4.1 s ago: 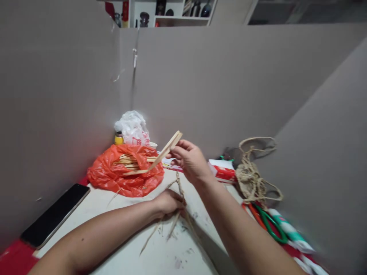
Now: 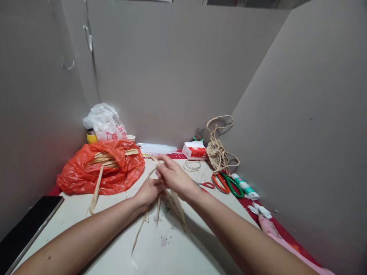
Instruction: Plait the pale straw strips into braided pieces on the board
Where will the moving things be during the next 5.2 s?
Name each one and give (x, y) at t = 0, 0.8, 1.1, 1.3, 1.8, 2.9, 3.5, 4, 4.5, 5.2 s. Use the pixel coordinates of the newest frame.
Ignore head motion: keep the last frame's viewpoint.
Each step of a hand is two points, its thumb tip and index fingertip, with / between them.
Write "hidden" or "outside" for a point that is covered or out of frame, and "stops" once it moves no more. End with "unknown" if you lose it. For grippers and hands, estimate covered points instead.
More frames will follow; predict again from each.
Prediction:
right hand: (154, 166)/(151, 164) (167, 191)/(171, 197) (166, 191)/(170, 199) (169, 186)/(172, 196) (164, 177)/(167, 188) (162, 185)/(161, 189) (161, 187)/(167, 189) stops

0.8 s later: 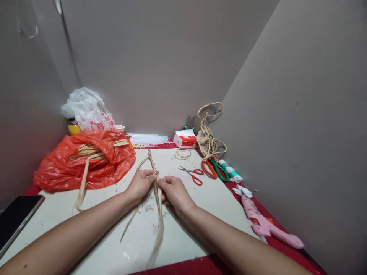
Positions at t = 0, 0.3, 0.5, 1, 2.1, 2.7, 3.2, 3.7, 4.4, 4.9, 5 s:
left hand: (159, 177)/(161, 176) (160, 176)/(161, 178) (160, 175)/(160, 173) (159, 171)/(159, 167) (155, 179)/(156, 172) (158, 182)/(150, 166) (152, 178)/(150, 175) (154, 181)/(150, 184) (146, 168)/(144, 168) (156, 176)/(154, 184) (156, 181)/(155, 185)
right hand: (157, 181)/(162, 187) (157, 181)/(161, 188) (160, 176)/(163, 185) (154, 167)/(157, 178) (152, 176)/(152, 179) (151, 178)/(158, 179) (152, 179)/(158, 180) (152, 179)/(159, 182) (153, 179)/(160, 180) (152, 176)/(156, 183) (152, 175)/(156, 184)

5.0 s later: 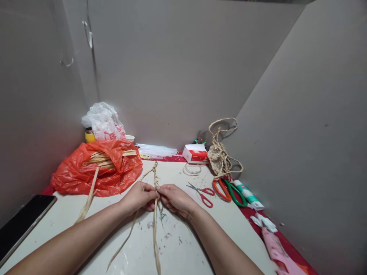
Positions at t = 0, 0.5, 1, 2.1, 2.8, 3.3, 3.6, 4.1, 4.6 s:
thin straw sliver: hidden hidden hidden hidden hidden hidden (150, 174) (81, 136) (96, 178)
left hand: (161, 195)/(159, 199) (155, 195)/(158, 194) (143, 186)/(139, 189) (157, 192)/(153, 193) (157, 194)/(154, 194) (158, 192)/(154, 192) (141, 158)/(136, 159) (77, 123)/(71, 124) (153, 196)/(151, 192)
right hand: (157, 189)/(160, 198) (160, 191)/(165, 197) (164, 190)/(169, 194) (156, 188)/(160, 195) (156, 192)/(160, 197) (153, 192)/(160, 197) (154, 193)/(155, 199) (153, 195)/(157, 201) (154, 192)/(160, 198)

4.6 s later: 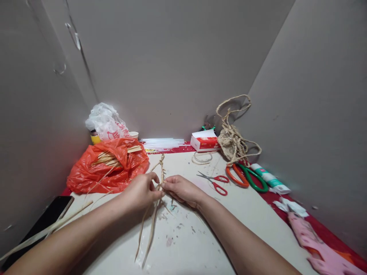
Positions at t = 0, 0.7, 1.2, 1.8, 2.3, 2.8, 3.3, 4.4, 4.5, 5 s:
left hand: (159, 190)/(158, 185) (165, 184)/(161, 183) (161, 186)/(161, 184) (164, 186)/(161, 183) (165, 185)/(162, 183) (163, 185)/(161, 184) (163, 182)/(162, 181) (166, 183)/(163, 184) (165, 184)/(163, 184) (164, 190)/(165, 185)

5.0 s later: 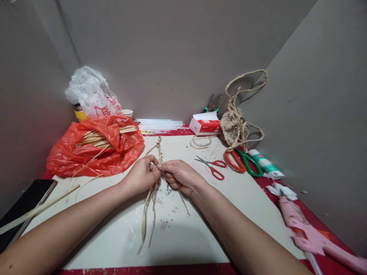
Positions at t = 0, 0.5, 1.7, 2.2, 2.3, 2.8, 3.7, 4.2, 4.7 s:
left hand: (160, 174)/(160, 169) (158, 164)/(159, 162) (158, 154)/(159, 162) (159, 166)/(157, 171) (160, 167)/(159, 171) (157, 170)/(158, 175) (157, 170)/(152, 176) (156, 171)/(154, 177) (160, 168)/(152, 174)
right hand: (158, 167)/(169, 171) (159, 168)/(168, 170) (158, 169)/(163, 171) (159, 169)/(165, 171) (158, 169)/(167, 171) (157, 171)/(168, 174) (162, 174)/(165, 180) (157, 183)/(157, 193) (161, 160)/(165, 173)

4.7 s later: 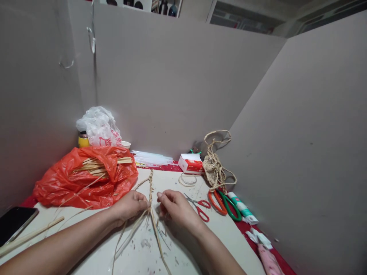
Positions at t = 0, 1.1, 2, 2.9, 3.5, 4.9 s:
right hand: (155, 195)/(158, 209) (152, 204)/(156, 210) (156, 202)/(152, 212) (149, 205)/(155, 212) (155, 195)/(154, 217) (150, 198)/(152, 207)

